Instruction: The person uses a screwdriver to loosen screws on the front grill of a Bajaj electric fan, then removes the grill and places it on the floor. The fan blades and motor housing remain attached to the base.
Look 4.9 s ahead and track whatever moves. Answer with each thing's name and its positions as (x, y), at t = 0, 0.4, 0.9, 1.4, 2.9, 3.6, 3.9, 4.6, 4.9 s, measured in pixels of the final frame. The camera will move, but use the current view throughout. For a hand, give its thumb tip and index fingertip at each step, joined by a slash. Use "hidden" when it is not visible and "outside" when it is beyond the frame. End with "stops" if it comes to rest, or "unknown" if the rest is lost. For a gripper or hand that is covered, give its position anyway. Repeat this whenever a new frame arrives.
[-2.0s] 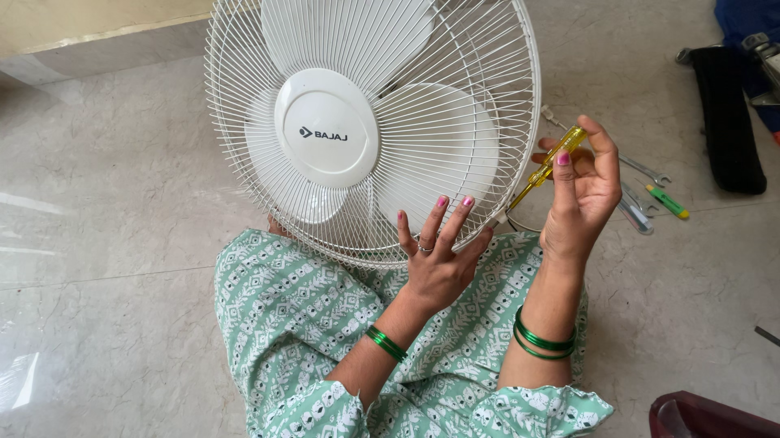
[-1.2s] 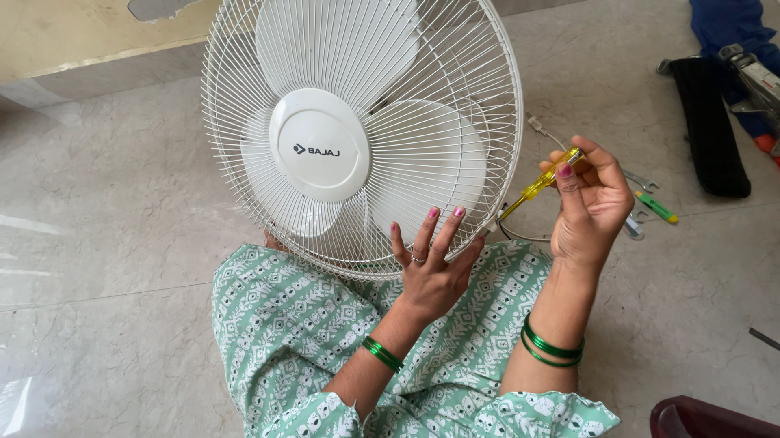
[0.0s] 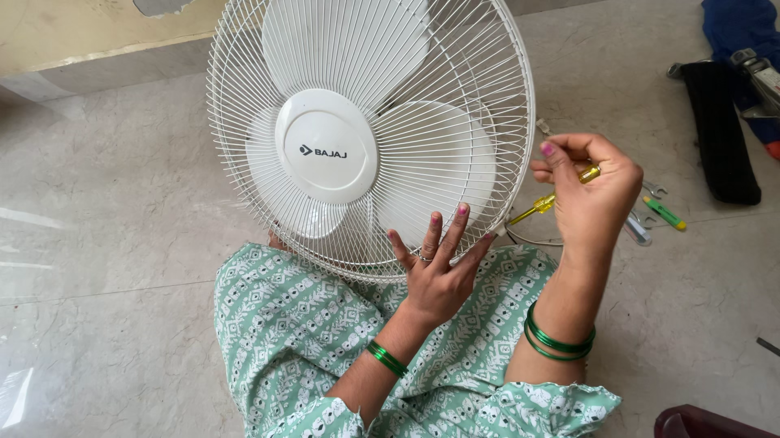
yellow screwdriver: (550, 201) (548, 191) (547, 179) (547, 182) (542, 182) (540, 181) (546, 184) (536, 178) (535, 184)
left hand: (478, 247)/(494, 232) (484, 248)/(494, 233) (481, 248)/(485, 236) (482, 248)/(475, 234) stops
right hand: (546, 141)/(549, 143) (574, 134)/(572, 150) (558, 146)/(580, 137) (555, 150)/(579, 142) (548, 155)/(564, 142) (539, 157)/(555, 134) (556, 162)/(566, 137) (535, 150)/(551, 129) (543, 163)/(551, 141)

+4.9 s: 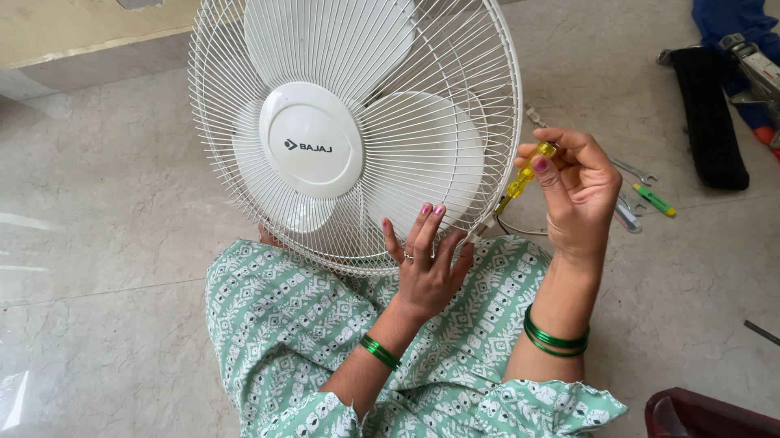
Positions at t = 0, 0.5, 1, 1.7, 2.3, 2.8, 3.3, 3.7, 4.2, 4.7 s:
right hand: (532, 157)/(540, 135) (561, 156)/(554, 138) (535, 142)/(554, 122) (522, 150)/(538, 133) (530, 145)/(546, 124) (534, 144)/(538, 119) (522, 146)/(537, 125) (525, 155)/(526, 129) (523, 142)/(535, 124) (544, 148)/(546, 126)

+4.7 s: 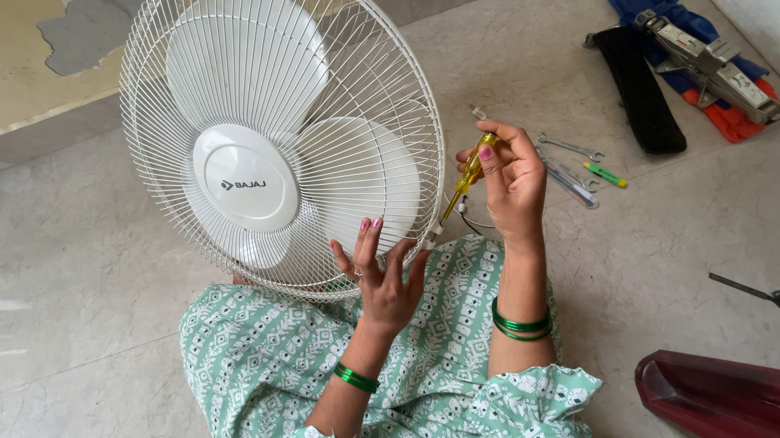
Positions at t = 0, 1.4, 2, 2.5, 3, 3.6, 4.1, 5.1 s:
yellow screwdriver: (468, 178) (501, 175) (482, 171) (473, 174) (467, 178) stops
right hand: (480, 146)/(479, 125) (529, 147)/(534, 127) (496, 148)/(506, 129) (486, 152)/(494, 137) (475, 154)/(491, 143) (475, 155)/(497, 143) (469, 155)/(487, 142) (468, 157)/(484, 139)

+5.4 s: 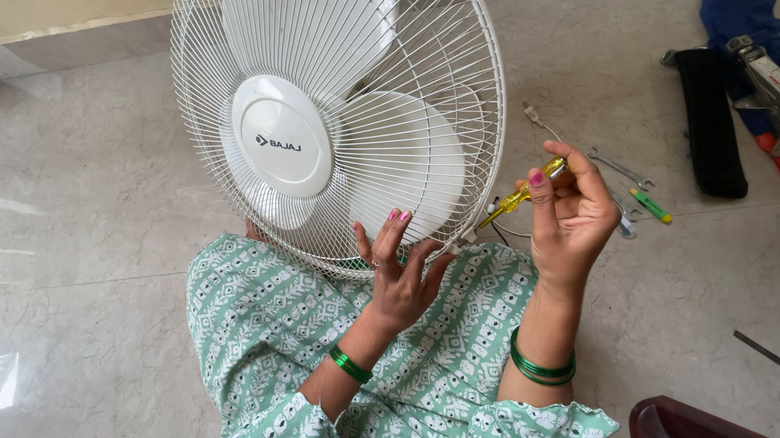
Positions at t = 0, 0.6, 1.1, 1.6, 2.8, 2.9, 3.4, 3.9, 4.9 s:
yellow screwdriver: (520, 195) (540, 187) (540, 193) (537, 194) (529, 194) (529, 191) (519, 206) (526, 195) (523, 191)
right hand: (530, 168)/(546, 144) (561, 160)/(590, 148) (554, 165)/(585, 156) (544, 167)/(574, 155) (541, 174)/(556, 143) (543, 175)/(557, 140) (517, 187)/(547, 168) (542, 185)/(551, 154) (533, 179)/(558, 147)

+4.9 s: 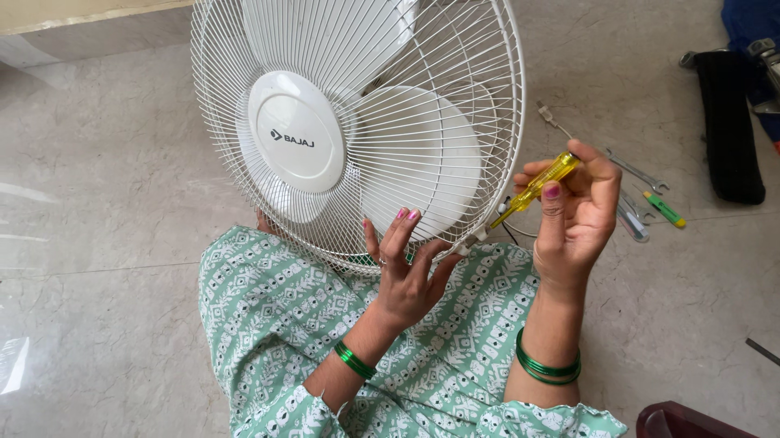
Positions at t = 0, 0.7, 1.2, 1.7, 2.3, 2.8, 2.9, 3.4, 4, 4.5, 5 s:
yellow screwdriver: (534, 190) (542, 193) (543, 202) (551, 202) (546, 199) (535, 201) (532, 201) (543, 204) (544, 200) (548, 198) (552, 201)
white Bajaj front fan grill: (296, 131) (300, 131) (301, 132) (307, 131) stops
right hand: (544, 178)/(571, 146) (558, 173)/(582, 155) (561, 177)/(587, 172) (570, 186)/(589, 171) (571, 181)/(593, 163) (556, 187)/(570, 157) (559, 186)/(563, 159) (555, 179)/(589, 168) (557, 172)/(589, 160) (576, 180)/(596, 162) (573, 169)/(594, 164)

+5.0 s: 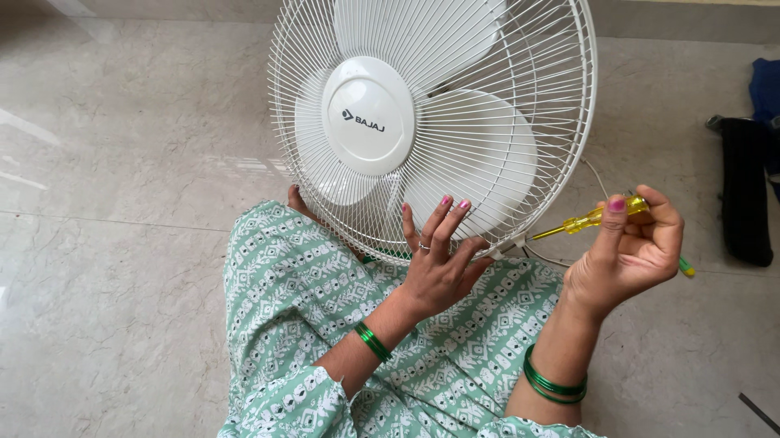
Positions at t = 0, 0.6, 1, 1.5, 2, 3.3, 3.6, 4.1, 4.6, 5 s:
yellow screwdriver: (589, 220) (586, 218) (586, 215) (590, 217) (590, 218) (603, 217) (609, 218) (570, 222) (545, 308) (471, 299)
white Bajaj front fan grill: (368, 116) (369, 118) (369, 118) (370, 116) (371, 118) (359, 135) (356, 137) (330, 141) stops
left hand: (494, 259)/(481, 247) (492, 260)/(482, 249) (493, 260)/(481, 249) (493, 261)/(483, 248) (494, 261)/(482, 250) (469, 273)/(458, 270) (469, 275)/(456, 269) (451, 251)/(425, 243) (446, 253)/(419, 244) (445, 254)/(420, 244)
right hand: (616, 193)/(636, 192) (609, 193)/(630, 188) (627, 204)/(641, 189) (625, 198)/(647, 187) (617, 196)/(641, 186) (638, 200)/(656, 189) (649, 202)/(663, 191) (587, 199)/(579, 192) (576, 251)/(566, 246) (455, 259)/(457, 243)

